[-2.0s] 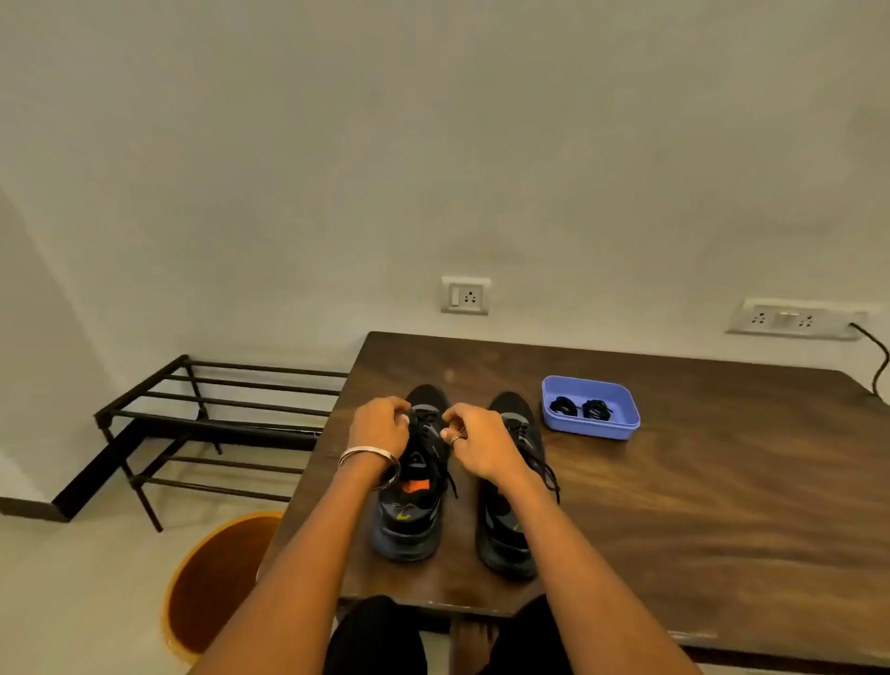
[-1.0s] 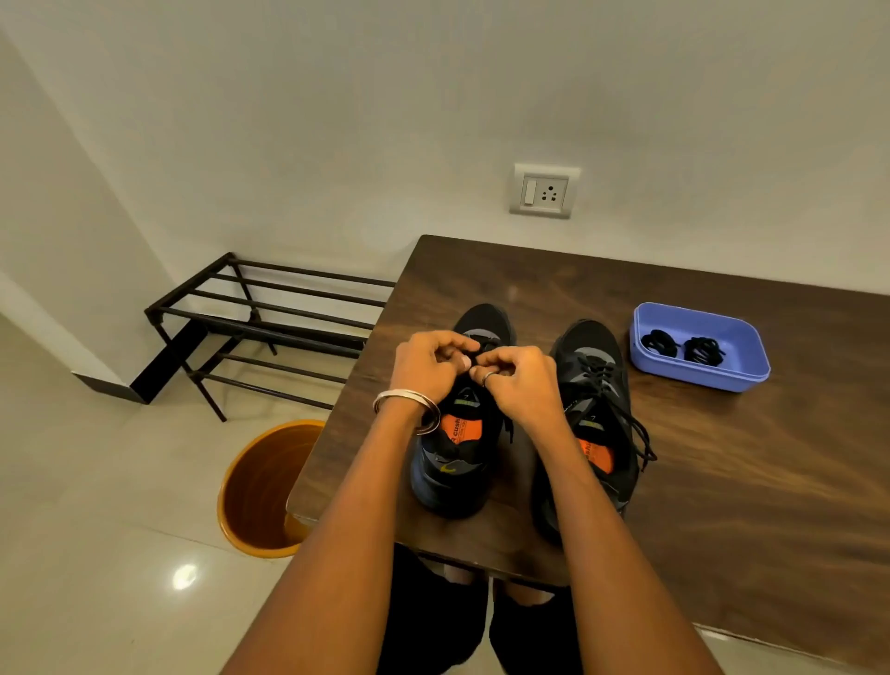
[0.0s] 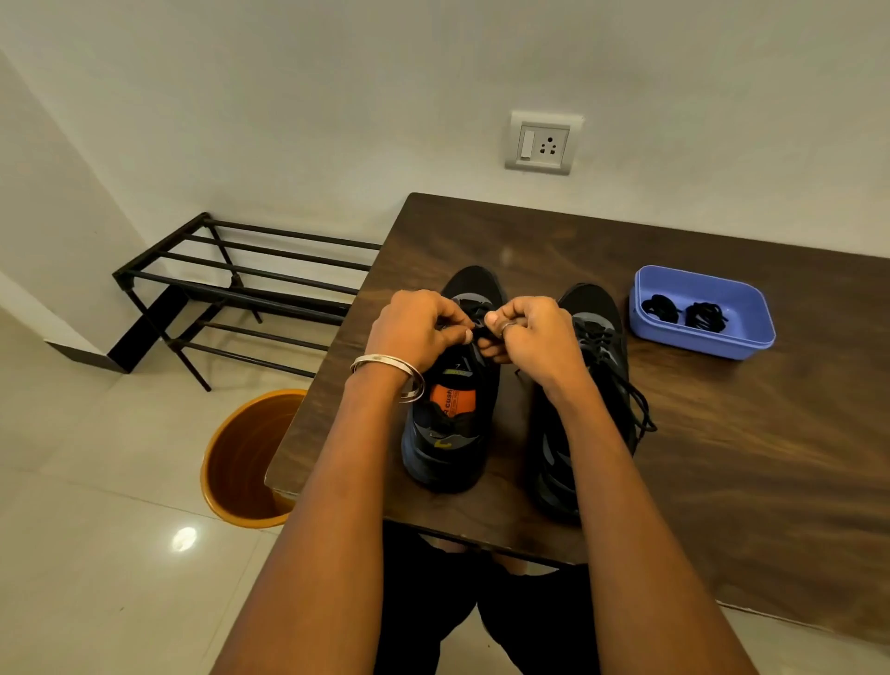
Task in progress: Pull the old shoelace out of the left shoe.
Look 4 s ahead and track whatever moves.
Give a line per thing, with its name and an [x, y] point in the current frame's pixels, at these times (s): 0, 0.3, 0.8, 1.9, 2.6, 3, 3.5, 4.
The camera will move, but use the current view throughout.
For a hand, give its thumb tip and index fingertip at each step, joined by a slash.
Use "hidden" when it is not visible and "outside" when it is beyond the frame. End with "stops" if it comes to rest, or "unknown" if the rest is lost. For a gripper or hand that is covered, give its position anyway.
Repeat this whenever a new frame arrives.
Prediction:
black shoelace: [478, 331] [480, 333] [505, 305] [486, 299] [517, 310] [571, 282] [486, 318] [480, 331]
left hand: [468, 332]/[472, 328] [460, 324]/[462, 328] [483, 319]/[490, 313] [460, 313]/[469, 299] [471, 339]/[471, 326] [472, 333]/[471, 326] [462, 323]/[459, 341] [472, 330]/[460, 348]
right hand: [489, 318]/[486, 331] [498, 341]/[502, 332] [525, 284]/[509, 272] [473, 308]/[474, 305] [555, 281]/[548, 303] [730, 181]/[707, 182] [486, 326]/[503, 291] [476, 336]/[481, 337]

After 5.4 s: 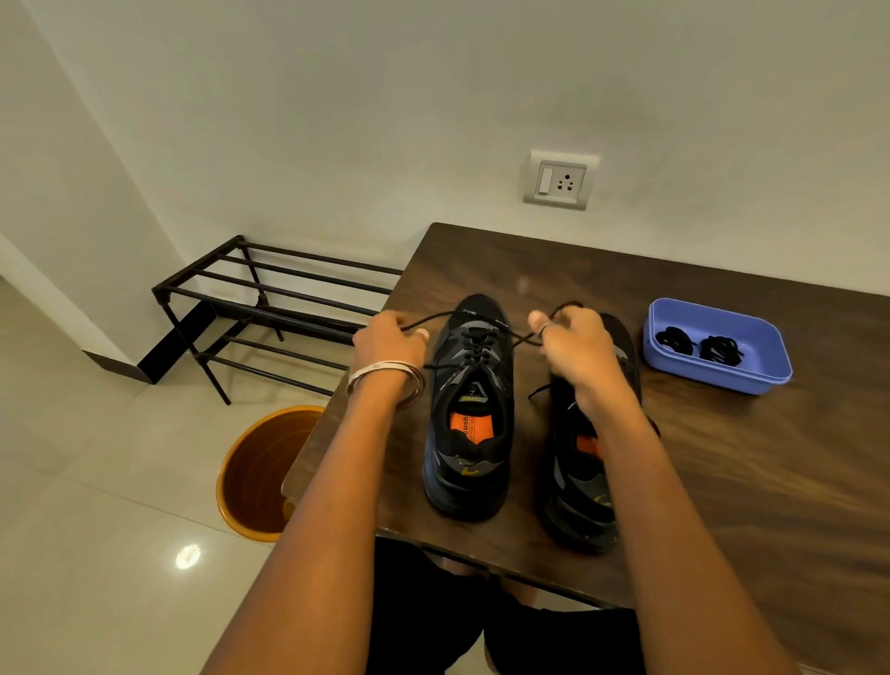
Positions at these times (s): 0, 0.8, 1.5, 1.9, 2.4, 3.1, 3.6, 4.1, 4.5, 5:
black shoelace: [480, 328] [504, 360] [480, 351] [496, 358] [492, 359] [453, 353] [490, 364] [485, 359] [486, 355] [459, 354]
left hand: [420, 332]/[403, 324] [490, 368]/[489, 351] [466, 342]/[477, 327] [475, 340]/[472, 335] [484, 348]/[486, 322] [410, 280]/[416, 286] [484, 350]/[471, 347] [477, 352]/[472, 343] [472, 358]/[474, 364] [435, 351]/[420, 339]
right hand: [532, 316]/[538, 334] [510, 382]/[526, 399] [483, 391]/[514, 392] [494, 395]/[513, 399] [490, 392]/[510, 398] [493, 392]/[510, 402] [489, 393]/[510, 408] [489, 394]/[510, 408] [491, 394]/[511, 406] [476, 377]/[501, 370]

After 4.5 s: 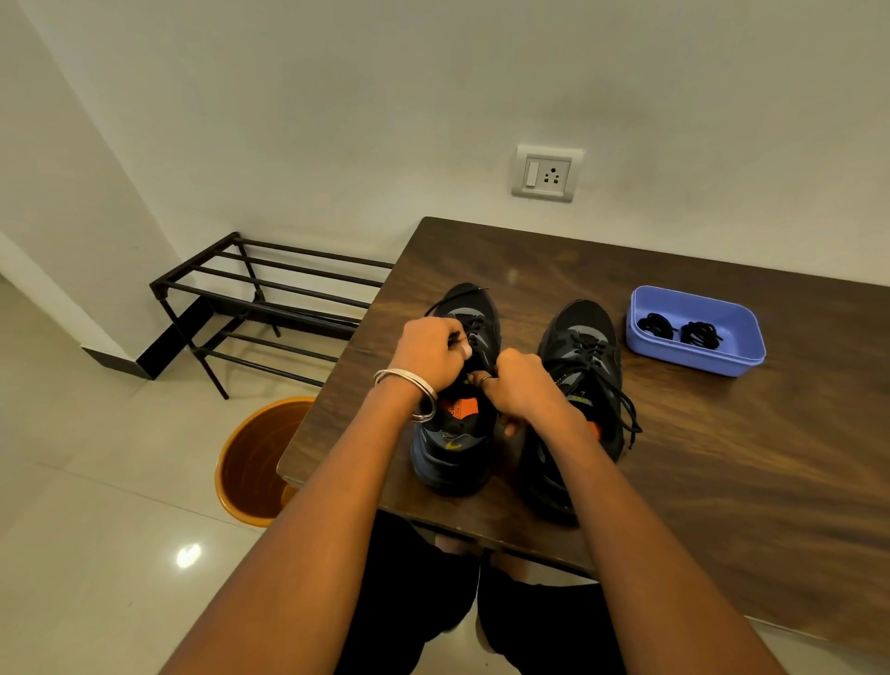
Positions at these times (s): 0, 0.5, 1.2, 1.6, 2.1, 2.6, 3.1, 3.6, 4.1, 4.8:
black shoelace: [471, 338] [447, 338] [447, 336] [452, 336] [486, 334] [449, 341] [485, 335] [451, 338] [474, 344] [485, 352]
left hand: [459, 341]/[461, 347] [423, 336]/[409, 325] [454, 379]/[428, 351] [457, 381]/[420, 359] [456, 385]/[422, 352] stops
right hand: [477, 376]/[496, 387] [462, 359]/[487, 354] [473, 336]/[475, 332] [468, 356]/[463, 335] [517, 325]/[516, 320] [470, 348]/[463, 340] [524, 345]/[520, 318] [467, 350]/[464, 346] [505, 312]/[512, 280] [535, 322]/[524, 333]

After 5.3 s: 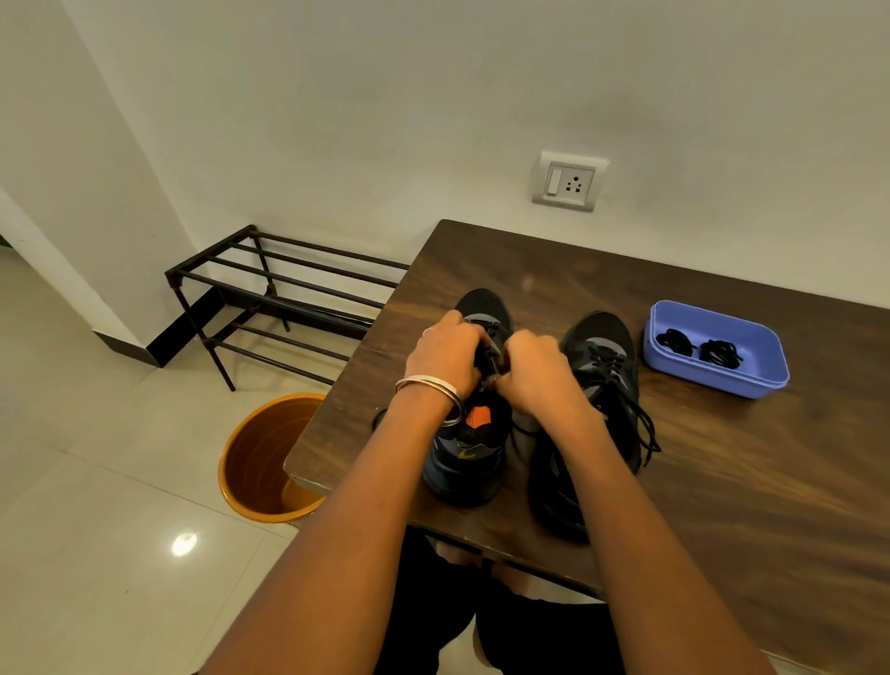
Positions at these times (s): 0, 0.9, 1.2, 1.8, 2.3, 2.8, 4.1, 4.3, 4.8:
black shoelace: [489, 348] [473, 342] [488, 341] [471, 342] [489, 349] [468, 330] [491, 347] [490, 347] [482, 349]
left hand: [482, 362]/[489, 335] [451, 332]/[451, 333] [488, 347]/[489, 338] [434, 308]/[453, 319] [479, 333]/[484, 333] [416, 282]/[435, 282] [482, 343]/[479, 335] [483, 349]/[482, 342] [466, 343]/[481, 344]
right hand: [487, 378]/[503, 368] [494, 373]/[512, 383] [488, 375]/[507, 381] [499, 385]/[503, 388] [502, 381]/[504, 381] [505, 389]/[503, 383] stops

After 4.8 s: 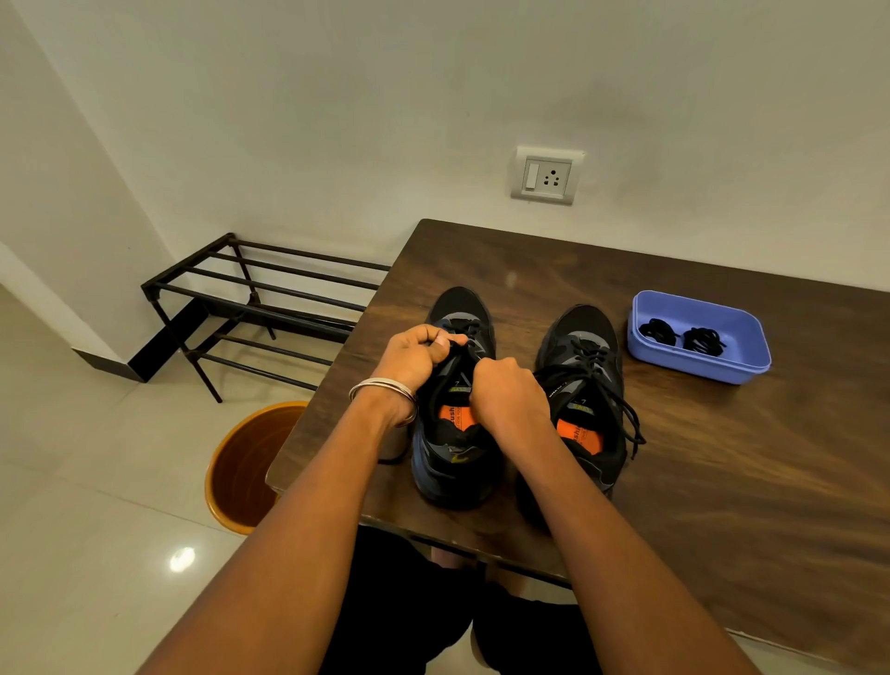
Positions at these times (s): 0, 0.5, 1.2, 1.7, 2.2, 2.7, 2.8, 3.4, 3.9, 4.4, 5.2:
black shoelace: [463, 348] [444, 353] [448, 337] [446, 339] [460, 331] [449, 339] [461, 340] [447, 341] [462, 342] [447, 347] [472, 330]
left hand: [446, 343]/[462, 343] [408, 333]/[419, 332] [457, 375]/[431, 348] [447, 370]/[424, 350] stops
right hand: [491, 385]/[486, 381] [495, 389]/[488, 384] [467, 368]/[458, 344] [468, 345]/[463, 336] [484, 336]/[477, 329] [468, 336]/[469, 337] [491, 317]/[486, 331] [467, 348]/[460, 338] [500, 320]/[503, 332] [462, 355]/[459, 340] [521, 318]/[537, 288]

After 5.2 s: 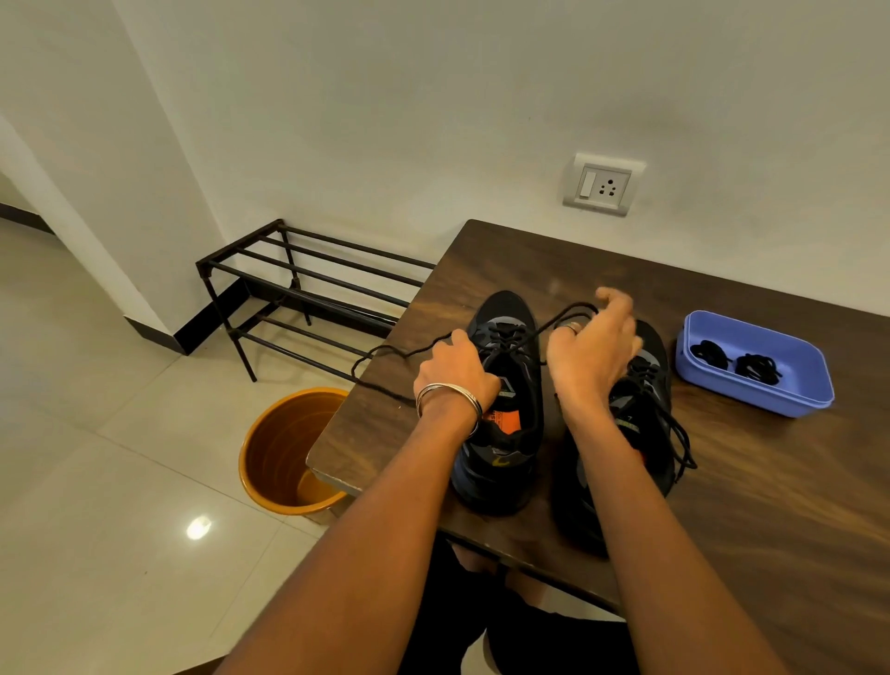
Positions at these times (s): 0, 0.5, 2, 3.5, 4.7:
black shoelace: [521, 334] [492, 348] [521, 348] stops
left hand: [490, 375]/[462, 347] [491, 371]/[462, 345] [514, 338]/[515, 340] [508, 334]/[506, 338] [499, 320]/[498, 334]
right hand: [574, 327]/[594, 298] [512, 350]/[509, 339] [510, 381]/[535, 370] [519, 379]/[530, 383] [523, 386]/[527, 384]

